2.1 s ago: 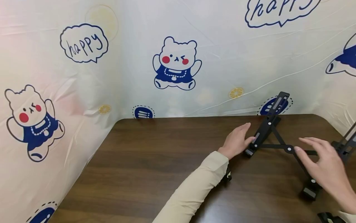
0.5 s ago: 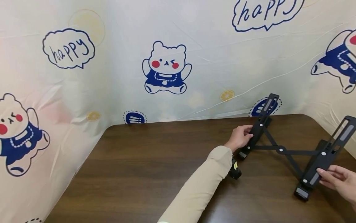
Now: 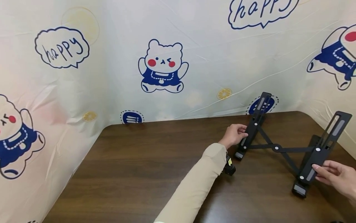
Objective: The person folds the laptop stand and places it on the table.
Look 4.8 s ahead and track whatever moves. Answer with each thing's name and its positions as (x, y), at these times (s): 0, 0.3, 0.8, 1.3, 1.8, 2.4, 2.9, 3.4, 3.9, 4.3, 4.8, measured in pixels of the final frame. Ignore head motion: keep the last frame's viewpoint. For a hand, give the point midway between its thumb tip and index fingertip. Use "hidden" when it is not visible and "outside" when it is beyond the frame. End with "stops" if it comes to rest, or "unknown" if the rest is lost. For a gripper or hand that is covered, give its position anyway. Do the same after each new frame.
black folding laptop stand: (276, 148) (276, 149) (273, 150) (265, 148) (253, 146) (237, 145) (223, 144) (214, 144) (205, 144) (203, 144) (202, 143)
left hand: (243, 132) (241, 134) (239, 137) (231, 139) (219, 139) (205, 142) (192, 143) (182, 144) (174, 144) stops
right hand: (311, 169) (310, 170) (308, 168) (297, 161) (283, 156) (265, 152) (249, 148) (237, 145) (230, 145) (226, 144) (225, 144)

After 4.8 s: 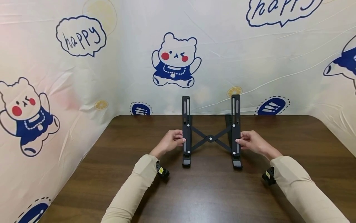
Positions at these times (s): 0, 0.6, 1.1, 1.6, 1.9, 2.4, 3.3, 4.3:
black folding laptop stand: (211, 139) (210, 136) (210, 133) (209, 131) (209, 132) (208, 133) stops
left hand: (181, 138) (182, 139) (187, 140) (190, 141) (192, 141) (197, 143) stops
right hand: (233, 143) (231, 143) (225, 144) (219, 145) (216, 146) (210, 147) stops

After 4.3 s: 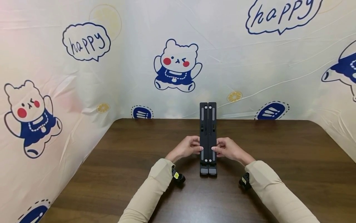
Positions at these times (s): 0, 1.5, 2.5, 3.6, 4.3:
left hand: (199, 147) (201, 147) (208, 176) (206, 176) (201, 178)
right hand: (208, 149) (218, 107) (203, 102) (204, 104) (204, 106)

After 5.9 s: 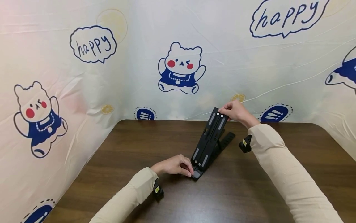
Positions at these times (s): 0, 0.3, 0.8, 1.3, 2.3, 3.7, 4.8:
black folding laptop stand: (210, 143) (211, 143) (213, 144) (215, 145) (217, 145) (219, 145) (220, 145)
left hand: (187, 176) (186, 176) (184, 175) (184, 173) (184, 169) (184, 167) (183, 154)
right hand: (215, 112) (217, 113) (220, 115) (223, 116) (228, 119) (230, 120) (237, 123)

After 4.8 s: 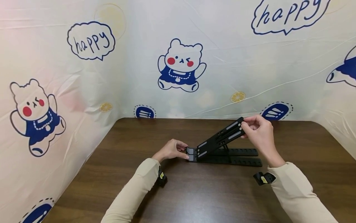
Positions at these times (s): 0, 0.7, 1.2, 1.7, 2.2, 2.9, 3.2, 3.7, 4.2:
black folding laptop stand: (221, 144) (221, 144) (222, 143) (221, 144) (221, 144) (219, 144) (218, 146) (218, 149) (218, 152)
left hand: (183, 153) (183, 153) (184, 153) (183, 153) (183, 150) (183, 142) (184, 142) (184, 140) (187, 137)
right hand: (238, 122) (238, 122) (243, 139) (243, 155) (242, 157) (241, 164) (242, 168) (242, 173) (239, 182)

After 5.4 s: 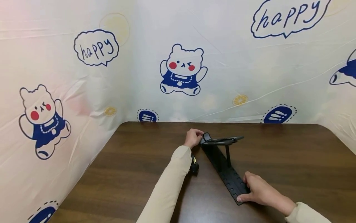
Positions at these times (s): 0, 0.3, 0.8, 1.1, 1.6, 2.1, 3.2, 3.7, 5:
black folding laptop stand: (221, 159) (220, 161) (219, 163) stops
left hand: (198, 135) (200, 135) (202, 135) (204, 135) (206, 135) (205, 135) (196, 144) (202, 158) (205, 157)
right hand: (236, 193) (233, 195) (230, 198) (227, 198) (223, 200) (223, 200) (222, 165) (219, 164) (218, 159)

